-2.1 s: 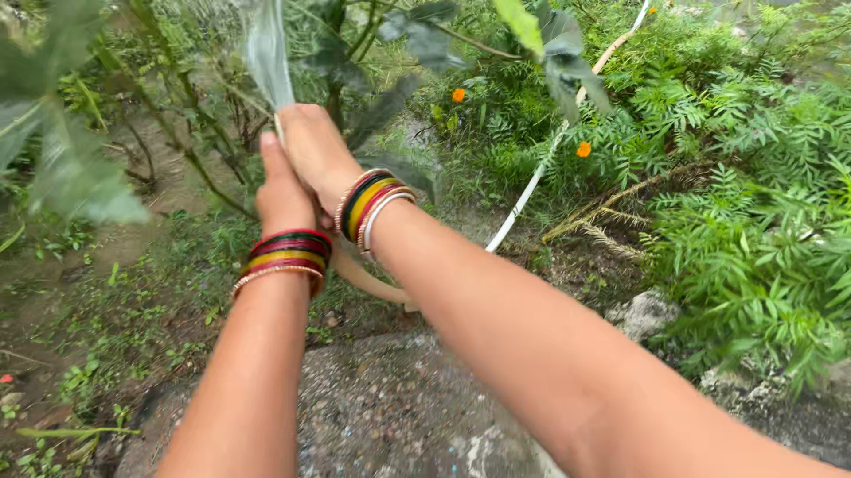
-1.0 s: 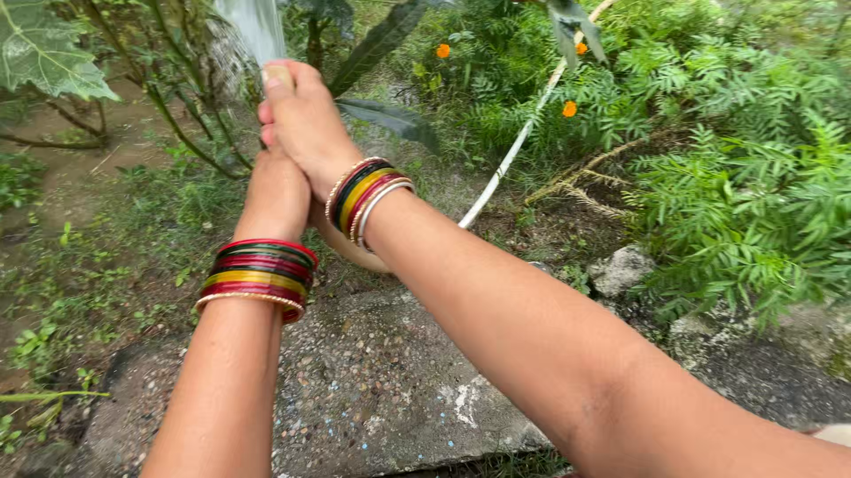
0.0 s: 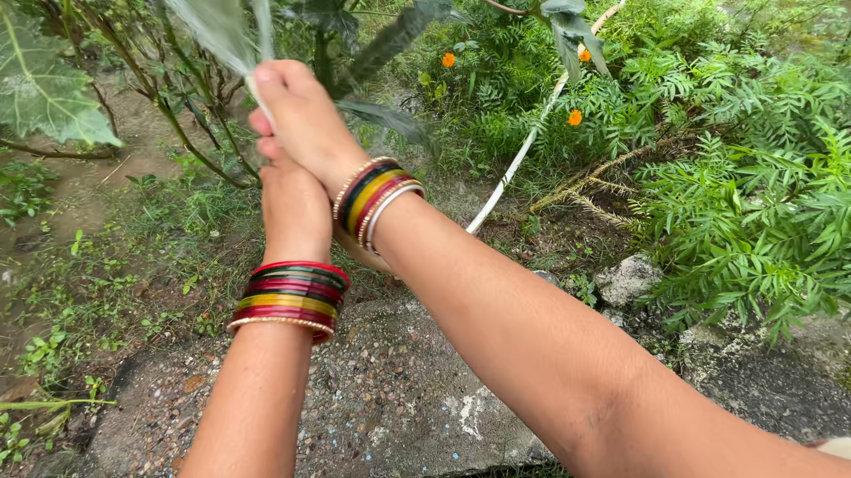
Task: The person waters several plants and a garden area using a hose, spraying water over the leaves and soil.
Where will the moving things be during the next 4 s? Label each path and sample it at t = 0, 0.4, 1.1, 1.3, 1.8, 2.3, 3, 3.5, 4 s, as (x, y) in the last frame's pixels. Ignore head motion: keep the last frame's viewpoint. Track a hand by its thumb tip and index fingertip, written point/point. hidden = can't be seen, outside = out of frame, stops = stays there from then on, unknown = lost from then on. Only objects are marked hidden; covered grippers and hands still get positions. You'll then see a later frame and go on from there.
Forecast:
white and tan garden hose: (497, 194) (501, 176) (486, 183) (487, 186) (499, 194) (486, 202) (466, 219) (430, 256) (420, 260)
left hand: (274, 135)/(302, 154) (276, 107)/(314, 101) (230, 116)/(180, 95) (250, 183)/(211, 141) (279, 178)/(245, 134) (240, 176)/(181, 151) (210, 196)/(149, 181) (148, 221)/(100, 236) (118, 253)/(89, 271)
right hand: (261, 69)/(252, 75) (290, 38)/(281, 43) (262, 48)/(252, 62) (230, 58)/(223, 67) (323, 116)/(315, 120) (320, 108)/(311, 112) (272, 143)/(268, 148) (187, 229)/(193, 232) (181, 250)/(190, 249)

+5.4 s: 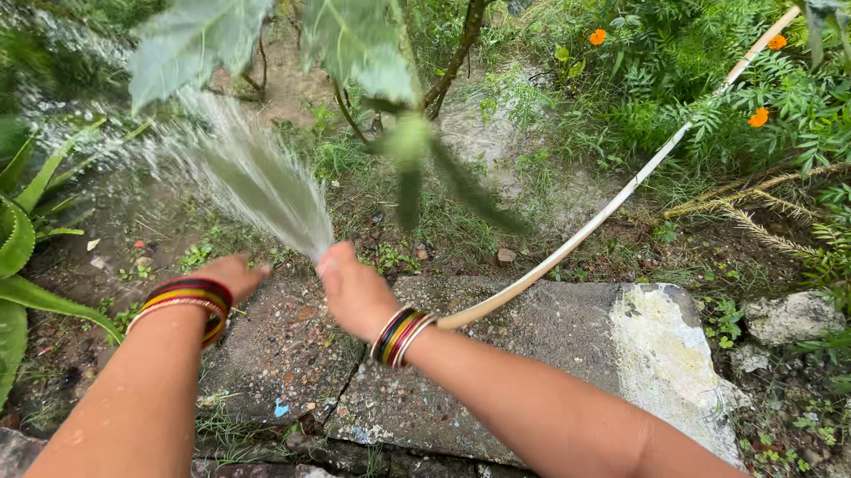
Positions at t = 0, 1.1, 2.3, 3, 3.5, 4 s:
white and tan garden hose: (585, 231) (608, 200) (618, 206) (613, 201) (603, 202) (609, 207)
left hand: (268, 270)/(244, 264) (307, 175)/(260, 175) (328, 183)/(284, 182) (324, 185)/(281, 184) (323, 193)/(280, 189) (321, 195)/(285, 192)
right hand: (327, 266)/(333, 262) (338, 196)/(345, 192) (418, 124)/(415, 129) (398, 124)/(398, 124) (332, 184)/(335, 176) (372, 171)/(376, 172)

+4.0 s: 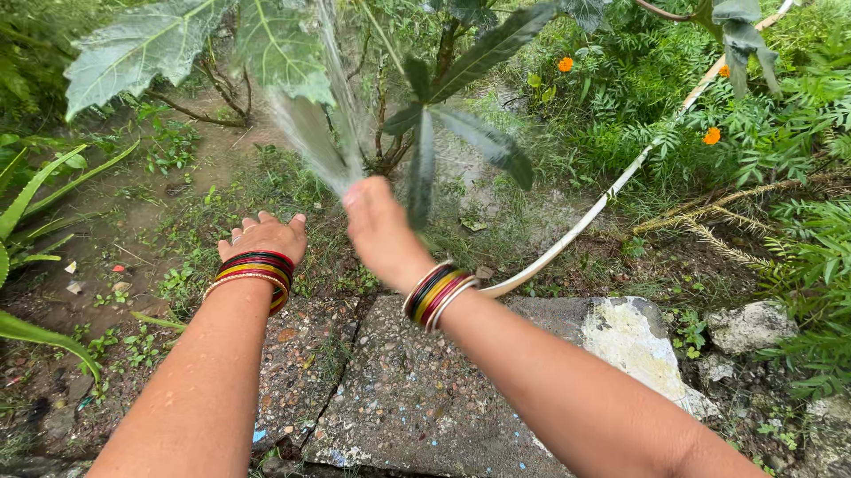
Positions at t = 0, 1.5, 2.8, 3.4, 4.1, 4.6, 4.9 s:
white and tan garden hose: (578, 228) (555, 230) (543, 227) (515, 222) (489, 263) (453, 274) (456, 282)
left hand: (297, 215)/(260, 212) (285, 228)/(242, 221) (256, 236)/(218, 252) (204, 252)/(161, 274) (99, 301)/(18, 336) (108, 346)/(33, 383) (114, 353)/(38, 386)
right hand: (349, 193)/(353, 193) (318, 223)/(322, 221) (302, 221)/(308, 215) (228, 251)/(237, 244) (112, 297)/(123, 286) (105, 330)/(115, 324) (119, 337)/(130, 328)

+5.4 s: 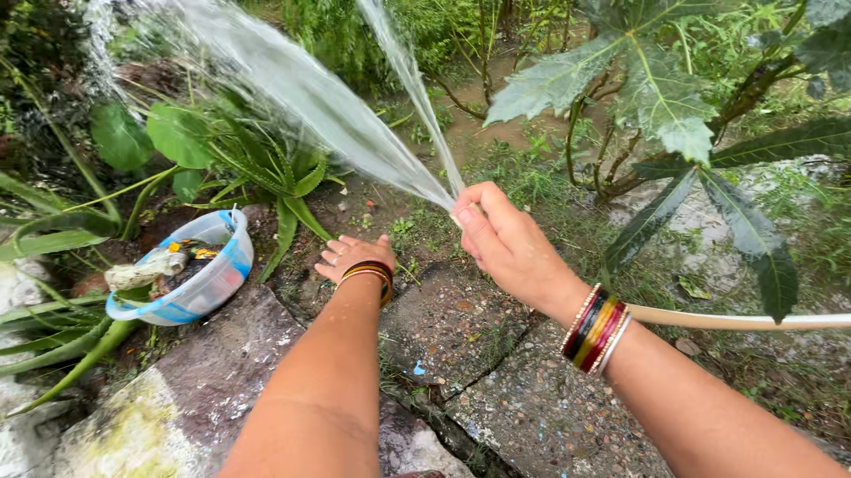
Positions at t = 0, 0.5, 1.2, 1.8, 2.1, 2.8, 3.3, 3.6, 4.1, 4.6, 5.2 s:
white and tan garden hose: (725, 323) (701, 313) (749, 321) (790, 321) (819, 320) outside outside outside outside outside outside
right hand: (462, 214)/(460, 217) (446, 216)/(446, 219) (456, 215)/(455, 216) (467, 208)/(464, 205) (489, 203)/(486, 199) (555, 168)/(549, 165) (583, 163)/(573, 163) (584, 165)/(575, 167) (576, 170)/(568, 171) (591, 170)/(583, 173) (580, 171)/(573, 174)

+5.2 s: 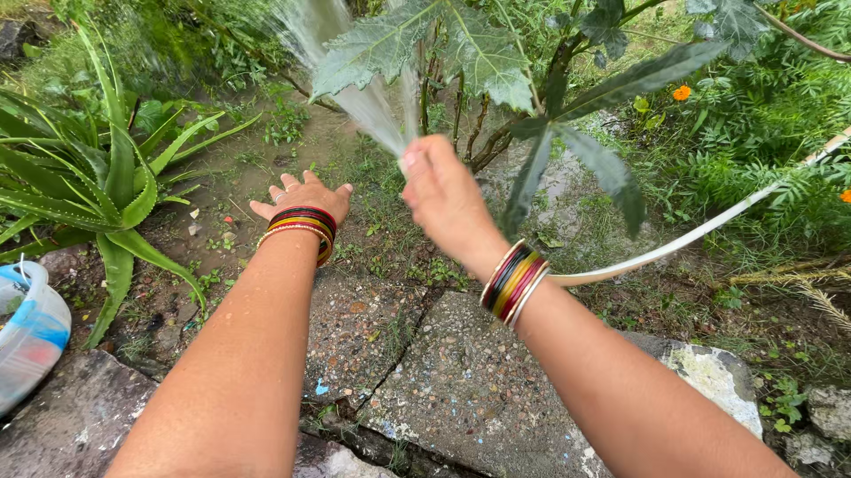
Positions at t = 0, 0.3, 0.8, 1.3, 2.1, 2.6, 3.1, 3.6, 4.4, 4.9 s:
white and tan garden hose: (681, 242) (670, 216) (770, 91) (598, 90) outside hidden hidden outside outside outside
left hand: (347, 186)/(305, 170) (384, 180)/(348, 175) (433, 111)/(458, 139) (409, 37)/(451, 69) (588, 8)/(685, 93) unknown
right hand: (410, 156)/(408, 162) (419, 160)/(415, 165) (462, 136)/(463, 136) (433, 131)/(446, 92) outside unknown

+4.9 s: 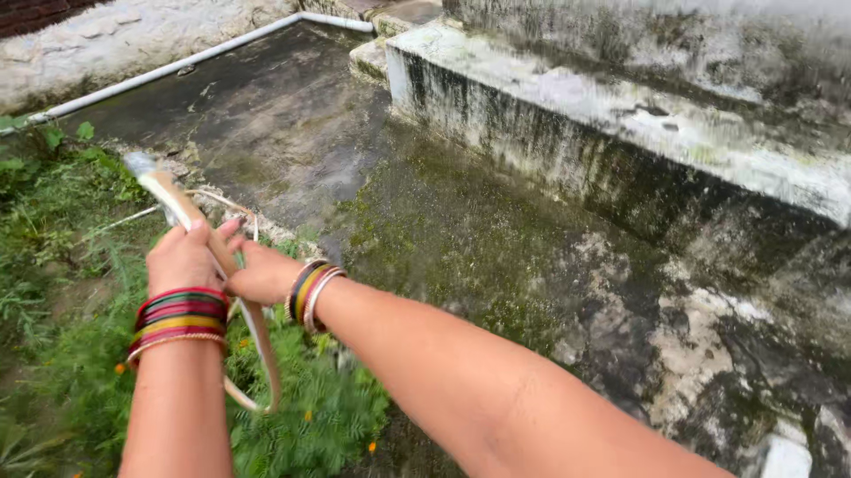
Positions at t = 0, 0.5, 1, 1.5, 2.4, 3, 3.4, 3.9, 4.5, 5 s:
white and tan garden hose: (266, 358) (261, 292) (246, 228) (242, 215) (286, 166) (243, 158) (264, 215) (235, 245) (238, 241) (256, 241)
left hand: (198, 224)/(204, 217) (144, 134)/(200, 140) (266, 231)/(254, 237) (263, 220)/(263, 245) (316, 175)/(325, 196) (262, 163)/(296, 177) (221, 211)/(265, 209) (193, 241)/(248, 241) (184, 249)/(250, 257) (211, 263)/(265, 263)
right hand: (219, 292)/(242, 266) (194, 192)/(202, 186) (177, 145)/(189, 151) (198, 111)/(196, 108) (218, 67)/(212, 77) (136, 101)/(135, 120) (114, 159)/(118, 183) (97, 201)/(106, 221) (84, 173)/(86, 200) (104, 167)/(110, 193)

